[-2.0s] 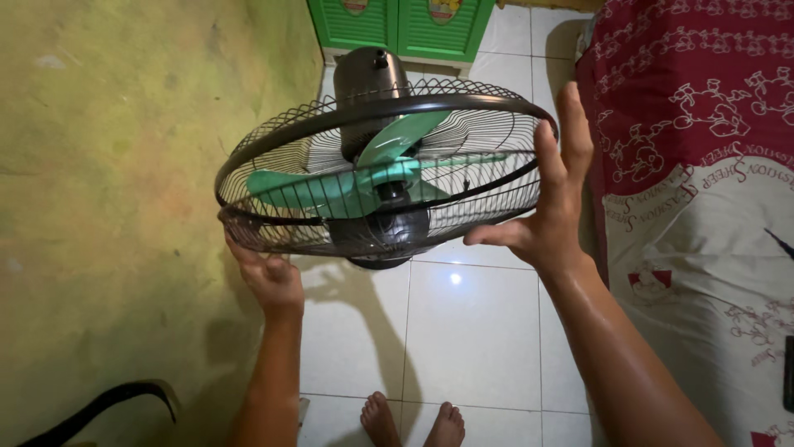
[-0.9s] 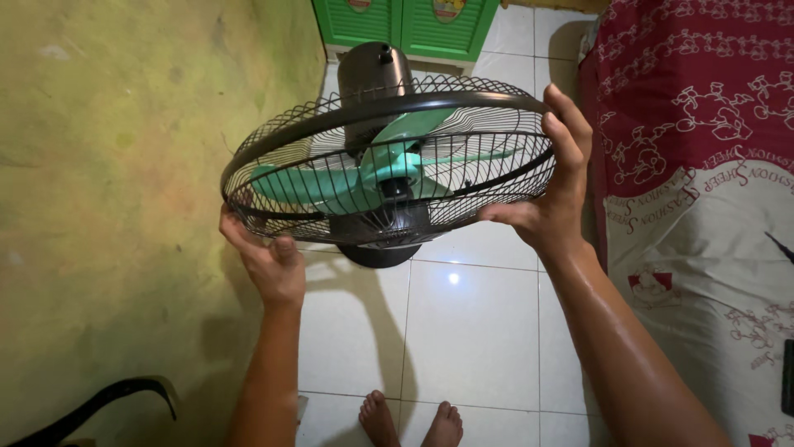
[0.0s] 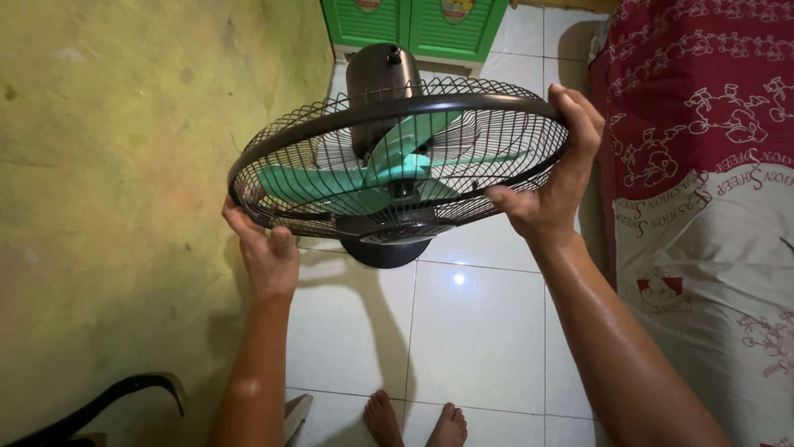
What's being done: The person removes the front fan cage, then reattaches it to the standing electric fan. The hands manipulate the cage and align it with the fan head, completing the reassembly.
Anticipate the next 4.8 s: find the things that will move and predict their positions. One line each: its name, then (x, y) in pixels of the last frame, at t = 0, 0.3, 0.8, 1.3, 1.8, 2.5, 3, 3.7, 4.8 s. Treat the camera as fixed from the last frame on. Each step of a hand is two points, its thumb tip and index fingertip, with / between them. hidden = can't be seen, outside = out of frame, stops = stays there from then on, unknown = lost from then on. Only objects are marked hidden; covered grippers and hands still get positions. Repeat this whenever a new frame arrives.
black wire front fan cage: (397, 180) (398, 180) (400, 175) (393, 168) (392, 167) (402, 158) (406, 177) (408, 178) (405, 162)
left hand: (281, 232)/(236, 188) (308, 235)/(239, 188) (332, 230)/(237, 187) (290, 216)/(231, 190) (283, 224)/(234, 192) (290, 226)/(240, 193) (296, 227)/(246, 201) (302, 231)/(250, 197) (303, 228)/(244, 195)
right hand: (485, 193)/(565, 104) (483, 186)/(560, 109) (489, 180)/(564, 106) (487, 186)/(563, 101) (519, 182)/(598, 109) (521, 187)/(512, 164) (522, 179)/(529, 164) (522, 171)/(525, 165) (548, 157)/(542, 136)

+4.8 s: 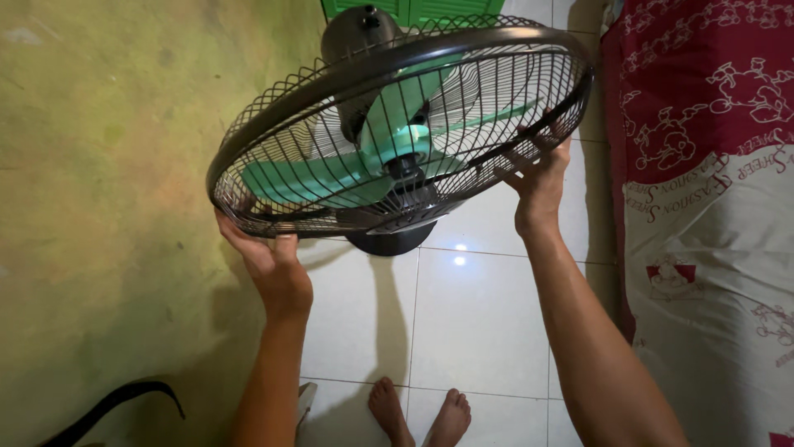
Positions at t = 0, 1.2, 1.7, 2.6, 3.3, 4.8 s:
right hand: (559, 141)/(552, 117) (581, 106)/(576, 76) (583, 97)/(575, 81) (583, 80)/(575, 60) (585, 75)/(575, 58) (605, 89)/(580, 44)

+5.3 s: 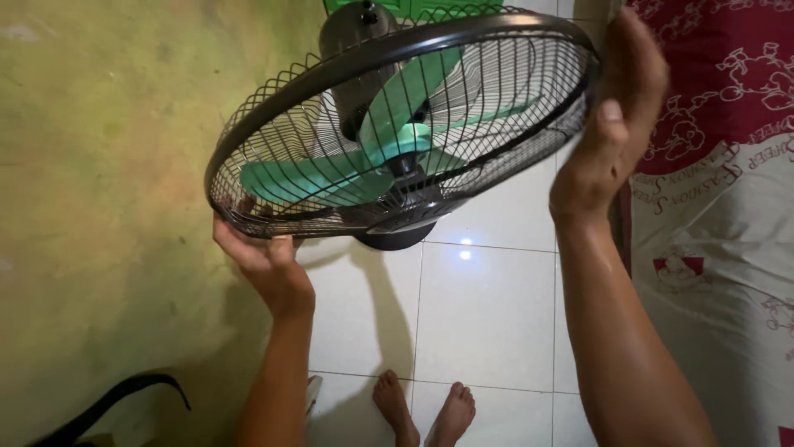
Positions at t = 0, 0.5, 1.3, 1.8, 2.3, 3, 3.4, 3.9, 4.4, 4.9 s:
black wire front fan cage: (402, 149) (417, 194) (426, 210) (431, 220) (432, 220) (434, 219) (437, 217) (445, 228) (445, 216) (440, 210)
standing fan with green blades: (391, 127) (398, 128) (401, 123) (397, 111) (396, 109) (403, 116) (409, 120) (402, 110) (397, 98) (401, 104)
left hand: (281, 231)/(222, 198) (287, 227)/(233, 201) (291, 226)/(230, 186) (289, 215)/(214, 177) (282, 221)/(222, 188) (283, 225)/(222, 193) (290, 229)/(237, 199) (292, 238)/(229, 205) (274, 219)/(219, 189) (283, 215)/(227, 184)
right hand: (611, 108)/(637, 42) (555, 163)/(508, 149) (537, 153)/(489, 157) (538, 149)/(482, 159) (537, 148)/(476, 165) (536, 154)/(474, 173) (537, 156)/(476, 171) (543, 155)/(480, 171) stops

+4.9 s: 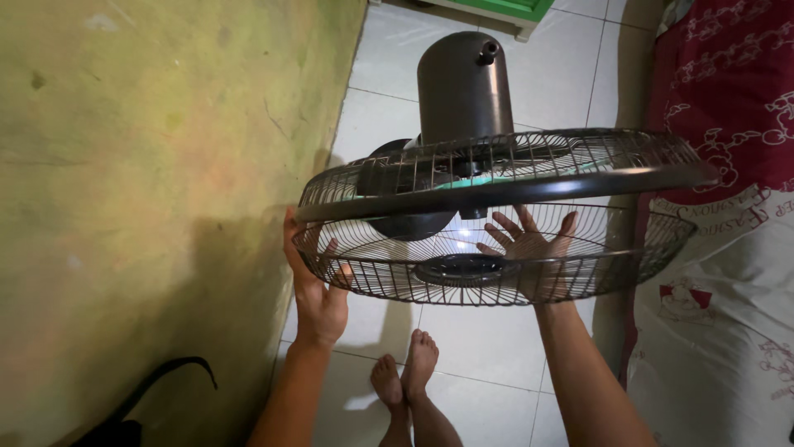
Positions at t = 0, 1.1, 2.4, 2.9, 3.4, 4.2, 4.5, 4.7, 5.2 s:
black wire front fan cage: (481, 258) (493, 270) (492, 250) (494, 257) (490, 258) (489, 229) (489, 227) stops
left hand: (348, 263)/(290, 214) (342, 254)/(285, 214) (351, 251)/(291, 199) (355, 253)/(292, 202) (349, 251)/(287, 203) (353, 243)/(291, 198) (351, 244)/(288, 199) (353, 243)/(291, 200) (344, 245)/(288, 201)
right hand: (580, 216)/(512, 206) (553, 203)/(500, 202) (541, 200)/(497, 198) (542, 198)/(498, 197) (539, 197)/(501, 202) (538, 197)/(493, 194) stops

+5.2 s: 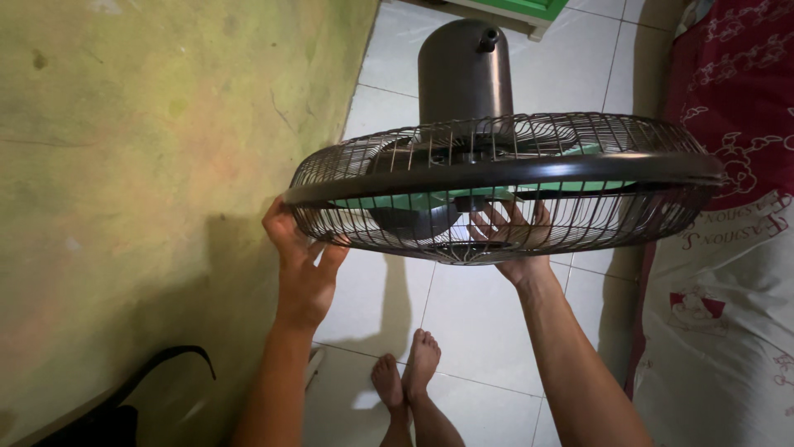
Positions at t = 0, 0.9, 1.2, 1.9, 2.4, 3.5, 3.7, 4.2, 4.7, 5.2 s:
black wire front fan cage: (490, 223) (455, 229) (460, 220) (474, 227) (473, 221) (501, 231) (505, 228) (521, 233) (526, 234) (526, 228)
standing fan with green blades: (469, 163) (450, 171) (432, 167) (473, 175) (480, 168) (499, 171) (505, 170) (524, 173) stops
left hand: (344, 241)/(290, 197) (337, 245)/(295, 138) (633, 301)/(588, 86) (565, 255)/(601, 142) (525, 235)/(583, 142) (584, 282)/(625, 161) (581, 272)/(626, 156) (575, 271)/(620, 157) (580, 273)/(632, 161) (589, 265)/(639, 149)
right hand: (542, 200)/(498, 194) (535, 207)/(494, 200) (522, 207)/(486, 196) (507, 207)/(478, 191) (520, 211)/(506, 188) (521, 213)/(508, 192) (538, 223)/(513, 189) (558, 220)/(547, 192) (561, 220)/(547, 194) (565, 220)/(545, 189)

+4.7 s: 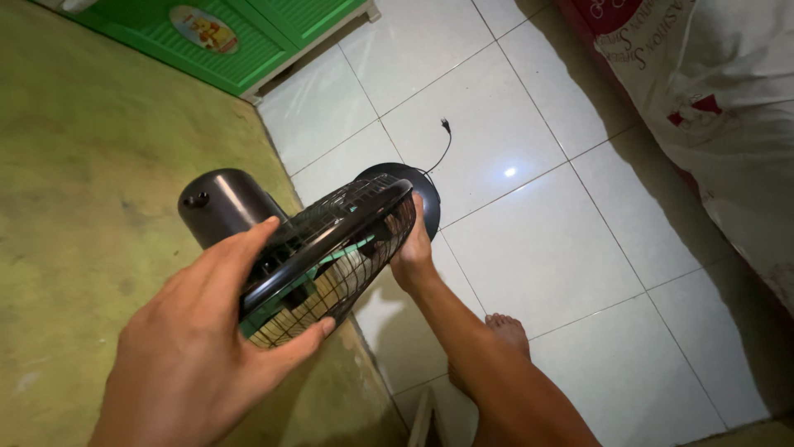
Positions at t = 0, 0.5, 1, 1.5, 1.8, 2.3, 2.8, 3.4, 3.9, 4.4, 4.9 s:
black wire front fan cage: (335, 281) (339, 272) (338, 270) (337, 270) (329, 270) (333, 270) (331, 269) (334, 270) (336, 270) (341, 270) (352, 274)
standing fan with green blades: (285, 246) (290, 240) (291, 239) (290, 239) (285, 239) (287, 238) (285, 238) (287, 240) (286, 240) (291, 240) (301, 240)
left hand: (316, 326)/(266, 223) (314, 316)/(261, 213) (313, 320)/(257, 209) (314, 320)/(263, 212) (310, 320)/(261, 213) (312, 316)/(263, 214) (312, 313)/(259, 214) (313, 314)/(258, 214) (314, 311)/(255, 215) (315, 319)/(257, 212) (335, 328)/(263, 217)
right hand: (416, 201)/(385, 195) (425, 194)/(388, 187) (428, 198)/(394, 186) (429, 186)/(399, 178) (420, 187)/(401, 187) (426, 185)/(400, 182) (426, 186)/(392, 177) (417, 200)/(398, 195) (427, 194)/(394, 190) (439, 201)/(400, 189) (444, 206)/(399, 194)

